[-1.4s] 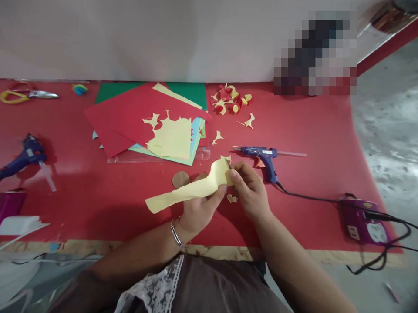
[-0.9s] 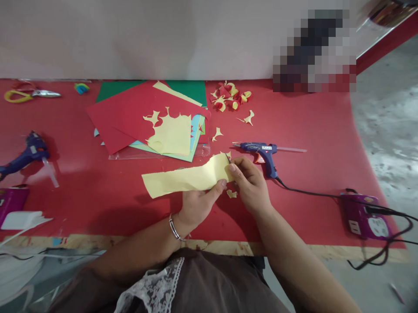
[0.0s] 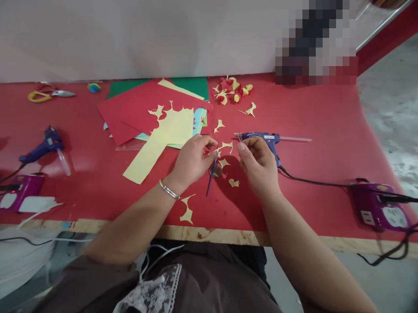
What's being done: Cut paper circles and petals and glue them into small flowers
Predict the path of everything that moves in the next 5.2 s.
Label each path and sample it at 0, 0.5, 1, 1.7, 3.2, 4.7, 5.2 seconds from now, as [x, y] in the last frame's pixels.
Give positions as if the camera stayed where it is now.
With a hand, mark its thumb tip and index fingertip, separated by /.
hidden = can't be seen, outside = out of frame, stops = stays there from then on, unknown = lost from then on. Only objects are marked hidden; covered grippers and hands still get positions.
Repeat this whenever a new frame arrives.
small black thread snips: [240, 141] [238, 142] [238, 144] [239, 147] [233, 144] [222, 154] [222, 154]
thin yellow paper sliver: [215, 151] [218, 142] [226, 147] [227, 153] [209, 140] [208, 140] [208, 145]
thin blue stick: [212, 176] [211, 154] [210, 154] [206, 153] stops
left hand: [216, 154]/[218, 150] [215, 147]/[212, 151] [228, 155]/[220, 157] [232, 159]/[227, 164] [218, 148]/[211, 151] [217, 144]/[213, 148] [217, 145]/[216, 148]
right hand: [238, 142]/[242, 150] [234, 144]/[241, 150] [229, 147]/[233, 153] [226, 155]/[229, 156] [230, 148]/[228, 159] [218, 156]/[221, 164] [218, 156]/[220, 164]

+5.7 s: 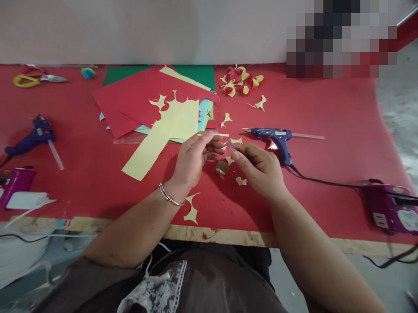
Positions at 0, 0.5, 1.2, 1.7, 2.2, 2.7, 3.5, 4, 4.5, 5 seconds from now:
thin yellow paper sliver: [214, 135] [218, 137] [222, 142] [222, 143] [221, 143] [223, 144] [224, 145] [225, 145] [225, 145] [219, 142]
left hand: [215, 131]/[222, 139] [219, 132]/[219, 145] [223, 139]/[219, 150] [225, 139]/[220, 151] [226, 139]/[220, 152] [227, 140]/[220, 152] [228, 143]/[220, 153] stops

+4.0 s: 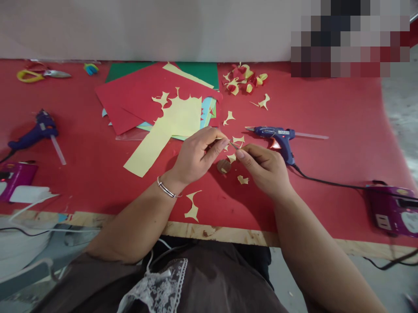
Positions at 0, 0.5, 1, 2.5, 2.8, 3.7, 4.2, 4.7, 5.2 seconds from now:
small black thread snips: [236, 148] [235, 148] [236, 149] [248, 144] [250, 142] [246, 152] [243, 156] [244, 156] [237, 143]
thin yellow paper sliver: [228, 143] [227, 143] [222, 140] [231, 155] [230, 151] [211, 133] [209, 162] [207, 165] [207, 165]
left hand: [230, 141]/[224, 150] [231, 141]/[223, 151] [232, 141]/[226, 151] [240, 164]/[234, 165] [237, 160]/[232, 163] [219, 140]/[209, 154] [209, 170]/[194, 174] [185, 158]/[187, 148] [188, 153]/[182, 144]
right hand: [236, 150]/[240, 166] [235, 150]/[240, 166] [236, 151]/[240, 166] [234, 150]/[237, 156] [235, 148]/[240, 158] [238, 154]/[242, 160] [241, 162]/[247, 160] [241, 161]/[249, 162] [231, 157]/[232, 161]

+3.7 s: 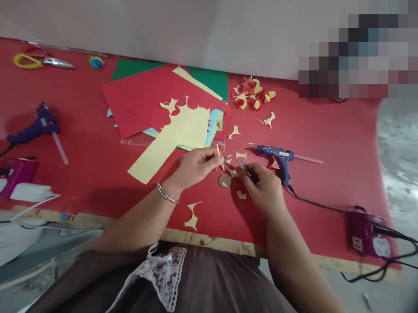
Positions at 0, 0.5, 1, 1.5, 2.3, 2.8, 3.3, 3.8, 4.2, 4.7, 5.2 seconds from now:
small black thread snips: [248, 172] [245, 174] [245, 173] [241, 165] [241, 165] [241, 165] [241, 165] [241, 165] [241, 165] hidden hidden
thin yellow paper sliver: [220, 157] [214, 181] [212, 184] stops
red paper sheet with cut edge: [163, 94] [163, 94] [163, 94] [163, 94] [162, 91] [165, 91] [179, 88] hidden hidden hidden [230, 118]
larger brown cardboard disc: [184, 159] [184, 159] [189, 161] [189, 159] [220, 177] [221, 177] [221, 176] [223, 175] [229, 174] [229, 170] [231, 169]
left hand: [225, 159]/[214, 170] [211, 183]/[197, 187] [189, 168]/[192, 159] [192, 164]/[188, 156] [153, 111]/[135, 93] [149, 105]/[132, 94] [164, 99]/[155, 94] unknown
right hand: [239, 171]/[243, 176] [241, 176]/[247, 175] [241, 176]/[249, 177] [234, 175]/[234, 177] [224, 178]/[226, 182] [225, 176]/[227, 181] [225, 176]/[228, 183] [229, 174]/[229, 180] [237, 172]/[236, 178] [234, 168]/[235, 171] [233, 165]/[235, 167]

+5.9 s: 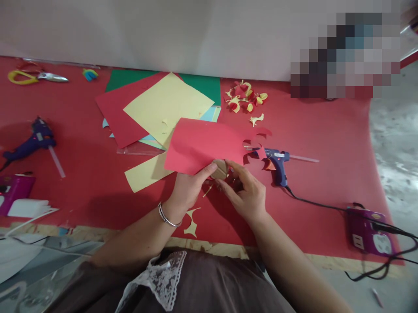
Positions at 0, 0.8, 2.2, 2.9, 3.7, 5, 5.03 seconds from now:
red paper sheet with cut edge: [209, 146] [209, 146] [180, 143] [200, 150] [203, 150] [205, 154] [205, 154]
larger brown cardboard disc: [219, 170] [219, 170] [198, 154] [216, 166] [218, 167] [223, 172] [223, 171]
left hand: [216, 163]/[210, 155] [219, 163]/[211, 153] [196, 147]/[191, 147] [214, 159]/[210, 156] [217, 160]/[214, 158] [220, 166]/[217, 163] [220, 166]/[217, 162]
right hand: [219, 179]/[224, 163] [219, 180]/[223, 164] [239, 179]/[247, 182] [238, 178]/[237, 187] [243, 171]/[233, 193] [240, 171]/[237, 192] [240, 171]/[237, 192]

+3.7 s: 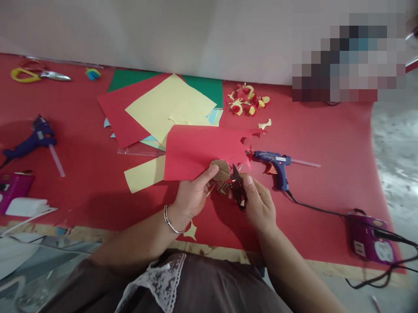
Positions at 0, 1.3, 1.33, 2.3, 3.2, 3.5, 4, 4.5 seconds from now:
red paper sheet with cut edge: [205, 152] [207, 156] [207, 156] [205, 157] [207, 159] [207, 158] [208, 157] [213, 160]
larger brown cardboard disc: [220, 170] [224, 175] [224, 175] [223, 175] [225, 176] stops
left hand: [219, 163]/[216, 161] [222, 169]/[218, 165] [222, 169]/[219, 165] [222, 171]/[215, 164] [220, 172]/[217, 168] [221, 171]/[216, 166] [223, 172]/[220, 164] [226, 173]/[224, 167]
right hand: [245, 175]/[234, 196] [242, 175]/[238, 195] [242, 175]/[238, 195] [241, 176]/[238, 195] [241, 178]/[241, 195] stops

